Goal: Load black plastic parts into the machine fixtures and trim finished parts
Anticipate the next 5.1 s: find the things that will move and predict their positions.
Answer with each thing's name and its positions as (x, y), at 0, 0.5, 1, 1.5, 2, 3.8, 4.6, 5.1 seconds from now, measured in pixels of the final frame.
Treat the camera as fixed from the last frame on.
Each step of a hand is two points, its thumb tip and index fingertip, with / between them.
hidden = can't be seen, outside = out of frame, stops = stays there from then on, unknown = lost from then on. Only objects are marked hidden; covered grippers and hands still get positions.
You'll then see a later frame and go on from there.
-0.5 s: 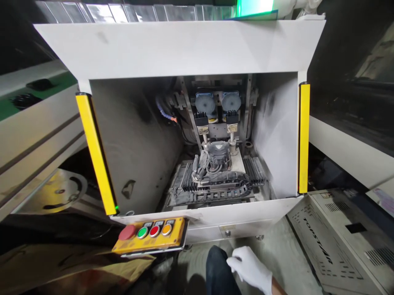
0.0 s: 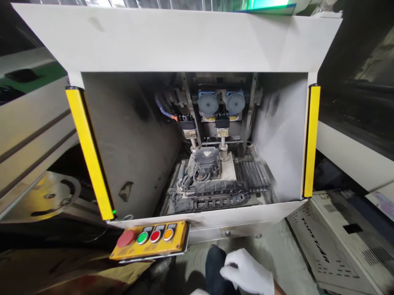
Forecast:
black plastic part: (188, 124) (188, 124) (181, 120) (182, 120) (179, 117) hidden hidden hidden
right hand: (225, 274)/(228, 283) (248, 184)/(249, 186) (203, 126)/(208, 123) (203, 126)/(208, 123) (203, 123)/(208, 121) unknown

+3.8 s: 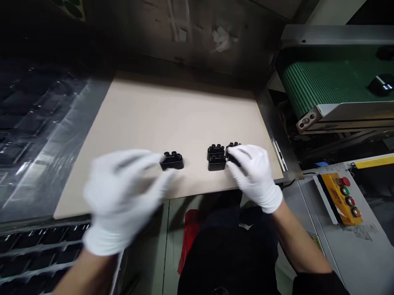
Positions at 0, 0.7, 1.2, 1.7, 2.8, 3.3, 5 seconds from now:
black plastic part: (216, 163) (239, 193) outside outside outside outside hidden
black plastic part: (233, 160) (283, 194) outside outside outside outside hidden
left hand: (174, 164)/(169, 150) (253, 196)/(252, 189) outside outside outside outside (157, 166)/(122, 137)
right hand: (223, 162)/(219, 150) (284, 200)/(275, 185) outside outside outside outside unknown

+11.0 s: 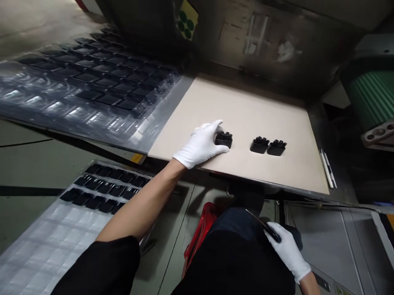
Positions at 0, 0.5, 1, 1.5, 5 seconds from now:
black plastic part: (223, 140) (229, 207) (224, 195) (229, 206) hidden
black air gun with thin nozzle: (272, 233) (279, 247) (278, 246) (284, 249) hidden
left hand: (226, 150)/(223, 124) (234, 214)/(227, 202) (230, 201)/(220, 190) (229, 215)/(229, 200) (278, 117)/(262, 123)
right hand: (266, 231)/(264, 225) (271, 245)/(269, 238) (271, 245)/(282, 260) (273, 247)/(290, 263) outside

